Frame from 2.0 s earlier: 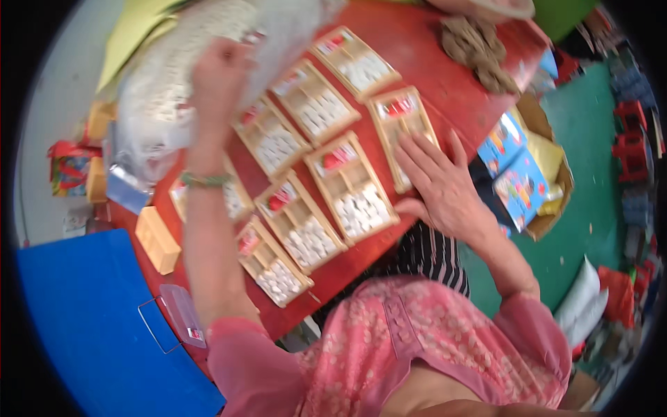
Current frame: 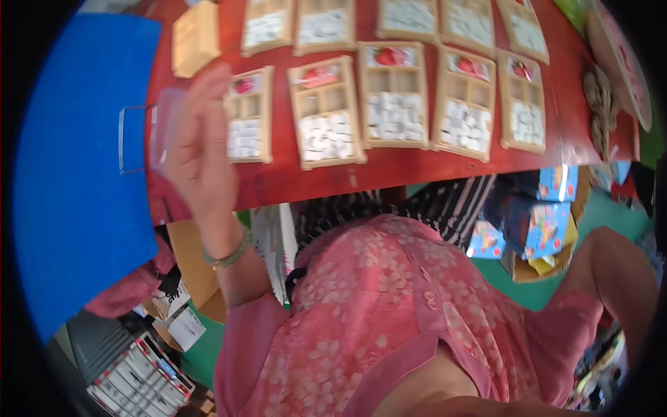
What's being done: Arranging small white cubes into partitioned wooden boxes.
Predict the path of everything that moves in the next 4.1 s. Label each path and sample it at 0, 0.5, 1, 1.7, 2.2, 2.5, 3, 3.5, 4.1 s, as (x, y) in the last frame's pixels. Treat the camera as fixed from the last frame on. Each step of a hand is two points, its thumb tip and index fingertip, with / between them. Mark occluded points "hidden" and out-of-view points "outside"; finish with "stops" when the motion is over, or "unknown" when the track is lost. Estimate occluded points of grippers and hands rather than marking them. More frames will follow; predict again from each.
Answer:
stack of clear plastic lids: outside outside outside outside (131, 106) (272, 178) (436, 213) (441, 238) (442, 248)
left hand: (218, 105)/(228, 84) (185, 148)/(178, 138) (178, 4)/(147, 12) outside (101, 101)/(132, 33) (226, 204)/(285, 76) (444, 261)/(451, 183) (429, 279)/(457, 208) (428, 273)/(456, 238)

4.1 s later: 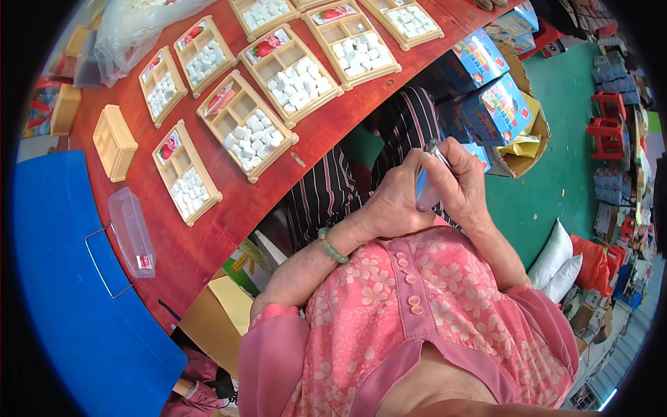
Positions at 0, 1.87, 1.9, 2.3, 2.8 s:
stack of clear plastic lids: (428, 177) (417, 167) (417, 167) (414, 162) (393, 167)
single clear plastic lid: hidden (440, 163) (439, 165) (440, 150) (448, 53)
left hand: (433, 207)/(432, 157) (439, 174)/(440, 159) (436, 171)/(437, 154) (435, 172)/(411, 133) (411, 197)/(407, 132)
right hand: (422, 157)/(431, 167) (450, 160)/(440, 161) (450, 158)/(441, 160) (449, 154)/(449, 134) (469, 54)/(469, 38)

